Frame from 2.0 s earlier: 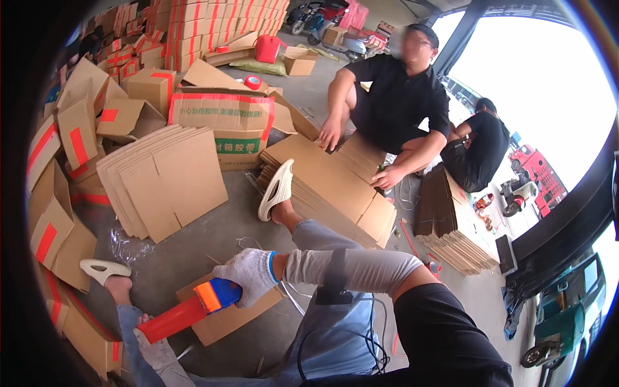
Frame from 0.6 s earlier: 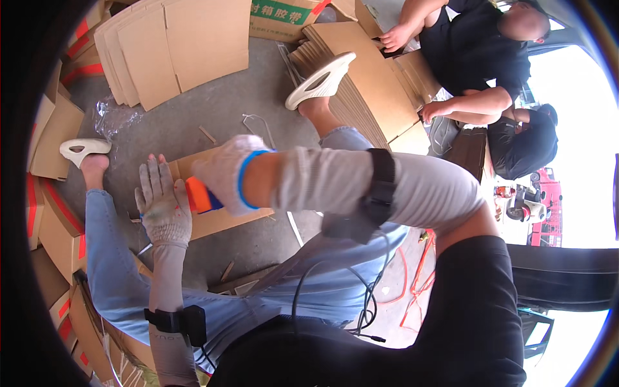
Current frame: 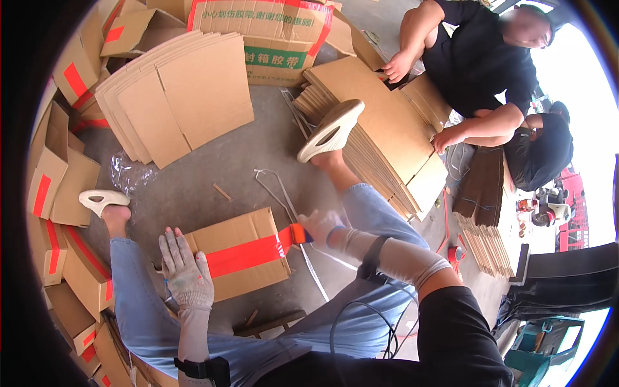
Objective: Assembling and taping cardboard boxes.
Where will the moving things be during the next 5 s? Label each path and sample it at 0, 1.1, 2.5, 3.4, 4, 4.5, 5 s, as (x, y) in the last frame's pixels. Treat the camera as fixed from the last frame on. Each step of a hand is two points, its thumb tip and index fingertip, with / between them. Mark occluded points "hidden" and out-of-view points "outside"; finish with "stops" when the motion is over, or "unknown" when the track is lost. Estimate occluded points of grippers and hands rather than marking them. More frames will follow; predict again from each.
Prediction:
tape dispenser with red tape: (296, 235) (310, 231) (287, 141) (259, 169) (283, 138) (272, 154) (310, 159)
brown cardboard box: (235, 255) (240, 263) hidden (115, 64) stops
brown cardboard box: hidden (159, 376) (184, 343) hidden (262, 198) (264, 214) (271, 196)
white plastic strap loop: hidden outside outside outside outside (189, 229) (86, 332)
left hand: (196, 255)/(174, 231) (213, 295)/(188, 269) (199, 372)/(196, 370) (104, 354)/(91, 349) (275, 278)/(263, 252) (223, 214)/(230, 210) (127, 384)/(122, 382)
right hand: (311, 233)/(306, 223) (296, 242)/(318, 224) (307, 119)/(298, 112) (258, 154)/(279, 123) (258, 166)/(290, 149) (262, 179)/(287, 155) (278, 185)/(312, 156)

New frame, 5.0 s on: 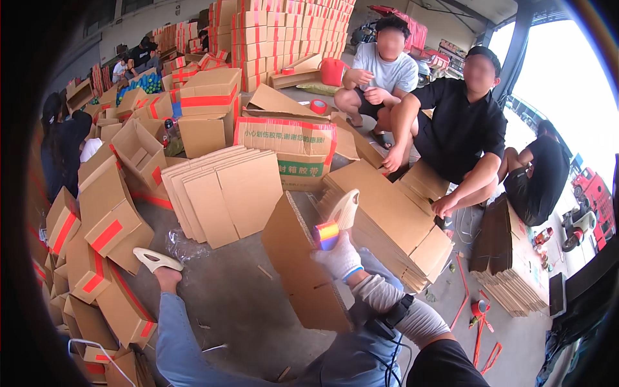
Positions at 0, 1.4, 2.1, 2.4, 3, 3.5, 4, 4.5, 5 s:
tape dispenser with red tape: (327, 235) (263, 226) (294, 280) (312, 281) (282, 280) (283, 307) (284, 284) (263, 287) (256, 284)
brown cardboard box: (302, 263) (267, 287) (244, 313) (252, 312) (243, 309) (245, 301) (243, 301) (234, 304) (217, 312)
left hand: outside (282, 322)/(263, 308) (241, 325)/(230, 318) (249, 357)/(229, 335) (238, 323)/(207, 299) (245, 291)/(221, 260) (261, 315)/(240, 289) (259, 308)/(235, 283) (261, 294)/(237, 277)
right hand: (306, 253)/(329, 234) (259, 242)/(278, 227) (288, 296)/(307, 272) (312, 299)/(310, 260) (287, 295)/(283, 262) (293, 326)/(277, 291) (290, 308)/(278, 270) (273, 300)/(261, 271) (269, 300)/(259, 271)

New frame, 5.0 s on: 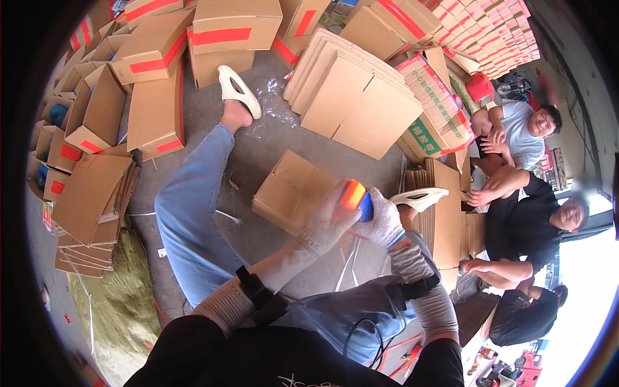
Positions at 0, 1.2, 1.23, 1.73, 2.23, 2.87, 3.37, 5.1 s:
tape dispenser with red tape: (355, 200) (323, 189) (326, 189) (311, 187) (332, 183) (321, 164) (375, 227) (365, 236)
brown cardboard box: (295, 193) (303, 202) (306, 202) (316, 212) (318, 202) (305, 193) (324, 202) (313, 220)
left hand: (359, 214)/(348, 181) (263, 177)/(262, 178) (266, 179)/(264, 180) (298, 176)/(297, 148) (295, 183)/(294, 146) (277, 139)/(275, 115) (297, 167)/(296, 139) (277, 208)/(268, 186)
right hand: (349, 221)/(362, 191) (329, 212)/(339, 182) (330, 212)/(339, 182) (320, 209)/(328, 183) (301, 198)/(305, 170) (302, 195)/(298, 167) (375, 243)/(378, 220) (357, 236)/(374, 236)

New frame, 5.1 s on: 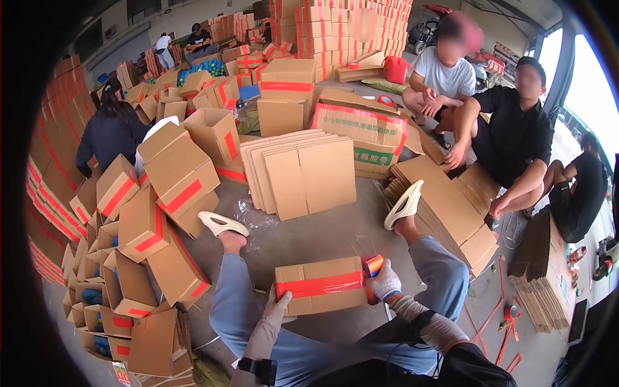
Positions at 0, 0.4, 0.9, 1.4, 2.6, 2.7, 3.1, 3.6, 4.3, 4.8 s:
tape dispenser with red tape: (372, 269) (360, 153) (388, 216) (365, 231) (369, 232) (356, 246) (405, 236) (401, 290) (359, 283) (372, 288)
brown cardboard box: (320, 285) (294, 165) hidden hidden (279, 143) stops
brown cardboard box: (153, 342) (153, 342) (153, 342) (150, 347) (343, 256) (340, 258) (327, 297) (328, 313) (330, 262) (298, 246)
left hand: (291, 293)/(279, 282) (237, 202)/(215, 188) (212, 327)/(204, 320) (160, 354)/(163, 358) (276, 255)/(276, 243) (283, 253)/(279, 241) (293, 296)/(288, 291) (287, 355)/(299, 326) (290, 276)/(295, 269) (251, 261)/(244, 253)
right hand: (365, 274)/(380, 264) (350, 165)/(371, 149) (381, 212)/(390, 188) (361, 233)/(366, 209) (368, 246)/(376, 217) (357, 258)/(362, 228) (408, 243)/(419, 223) (410, 282)/(408, 267) (366, 288)/(353, 259) (372, 304)/(363, 275)

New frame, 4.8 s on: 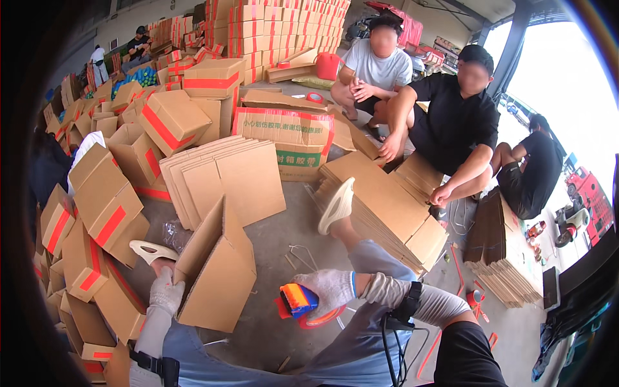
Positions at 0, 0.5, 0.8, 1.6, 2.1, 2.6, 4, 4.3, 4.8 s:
tape dispenser with red tape: (304, 303) (261, 244) (276, 276) (310, 265) (341, 261) (319, 290) (279, 277) (275, 281) (260, 288)
brown cardboard box: (217, 266) (246, 298) (250, 301) (272, 301) (273, 294) (267, 282) (261, 295) (281, 292) (284, 295)
left hand: (179, 286)/(172, 279) (214, 306)/(210, 289) (210, 302)/(196, 294) (292, 341)/(274, 333) (268, 310)/(228, 288) (273, 271)/(257, 240) (190, 292)/(201, 288) (237, 300)/(235, 305) (259, 285)/(241, 265)
right hand: (307, 320)/(292, 289) (258, 253)/(268, 216) (277, 284)/(275, 251) (320, 264)/(318, 244) (339, 272)/(343, 243) (323, 307)/(320, 275) (294, 291)/(279, 264) (290, 291)/(275, 267) (282, 293)/(273, 282)

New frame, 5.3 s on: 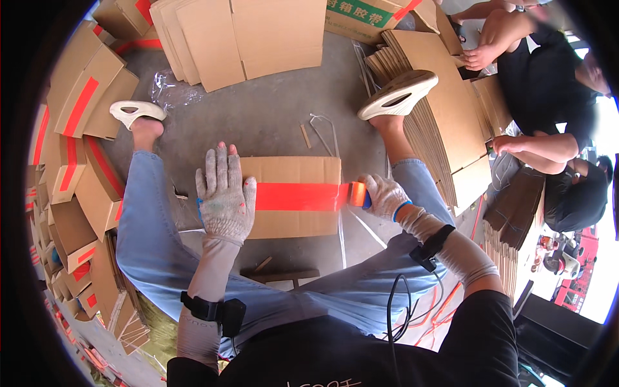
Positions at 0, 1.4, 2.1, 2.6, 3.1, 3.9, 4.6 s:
tape dispenser with red tape: (358, 194) hidden (334, 129) (280, 159) (274, 154) (378, 179) (284, 172)
brown cardboard box: (106, 283) (106, 283) (106, 283) (111, 297) (127, 273) (224, 172) (236, 176)

